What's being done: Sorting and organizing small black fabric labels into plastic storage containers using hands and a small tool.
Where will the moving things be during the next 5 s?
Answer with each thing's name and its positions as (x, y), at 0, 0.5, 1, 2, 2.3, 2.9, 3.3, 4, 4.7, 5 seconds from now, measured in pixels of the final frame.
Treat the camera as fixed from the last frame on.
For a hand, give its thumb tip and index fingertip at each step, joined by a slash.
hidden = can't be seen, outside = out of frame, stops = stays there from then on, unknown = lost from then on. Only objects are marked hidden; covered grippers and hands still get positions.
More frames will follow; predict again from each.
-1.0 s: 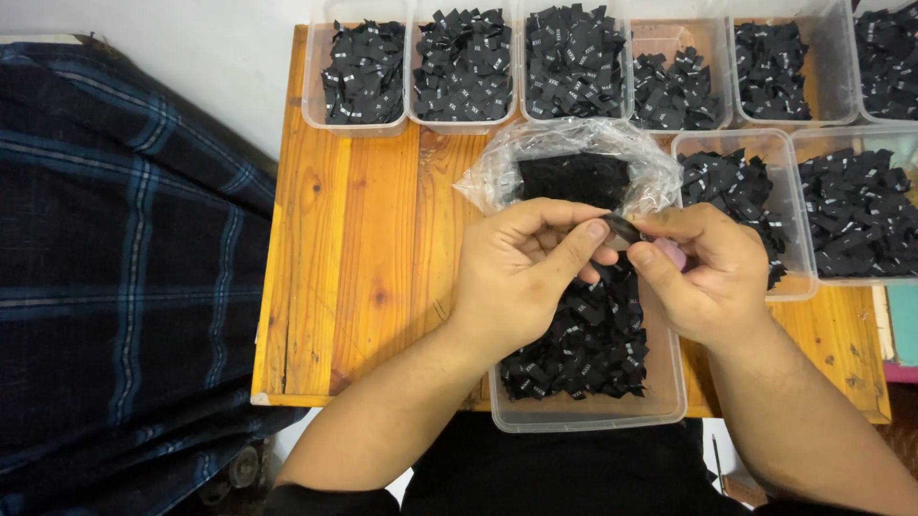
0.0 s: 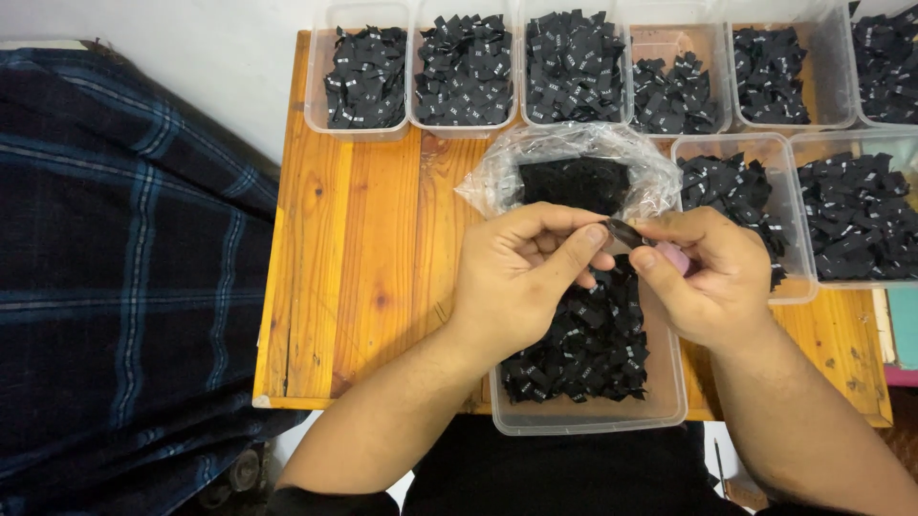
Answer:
pink-handled thread snips: (654, 249) (654, 252) (653, 254) (652, 254) (652, 255) (658, 249) (685, 233) (747, 240) outside outside
small black fabric label: (605, 226) (608, 231) (606, 232) (608, 234) (607, 236) (610, 233) (598, 221) (669, 223) hidden hidden
left hand: (602, 238)/(607, 227) (606, 244)/(610, 235) (603, 243)/(607, 234) (608, 247)/(612, 243) (609, 249)/(613, 246) (605, 245)/(611, 237) (591, 229)/(607, 214) (619, 273)/(632, 237) (554, 305)/(593, 302) (566, 293)/(615, 268)
right hand: (641, 253)/(647, 230) (639, 256)/(645, 231) (637, 258)/(643, 234) (639, 261)/(642, 234) (636, 261)/(640, 235) (644, 256)/(648, 231) (655, 233)/(652, 204) (709, 218)/(714, 223) (913, 238)/(913, 260) (917, 250)/outside

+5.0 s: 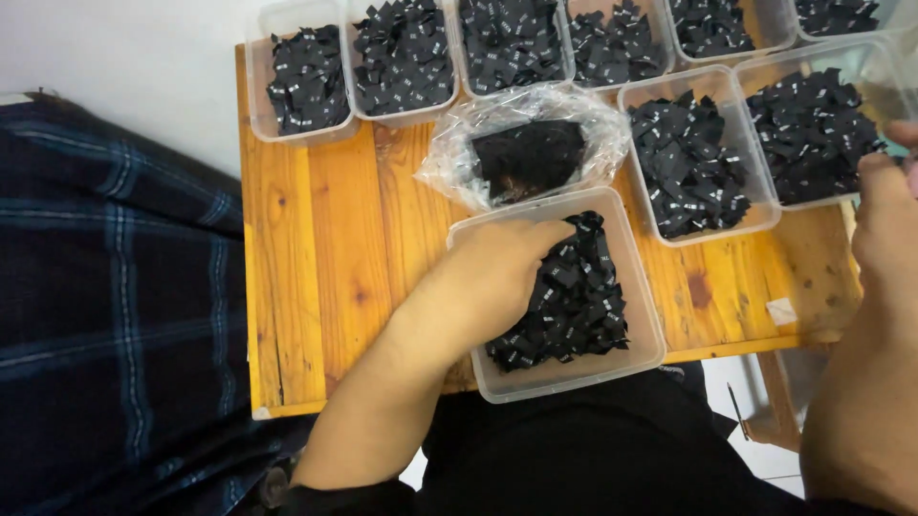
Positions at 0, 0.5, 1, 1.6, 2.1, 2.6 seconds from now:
pink-handled thread snips: (911, 173) (651, 228) (621, 214) (631, 191) (661, 173) (632, 187)
small black fabric label: hidden (540, 196) (536, 184) (556, 181) (562, 186) (548, 189)
left hand: (529, 256)/(573, 224) (532, 186)/(503, 129) (510, 177)/(516, 157) (540, 196)/(540, 178) (544, 197)/(545, 178) (541, 197)/(533, 159)
right hand: (875, 158)/(881, 130) (586, 242)/(580, 216) (567, 186)/(568, 179) (577, 200)/(570, 174) (590, 172)/(591, 168) (571, 194)/(572, 195)

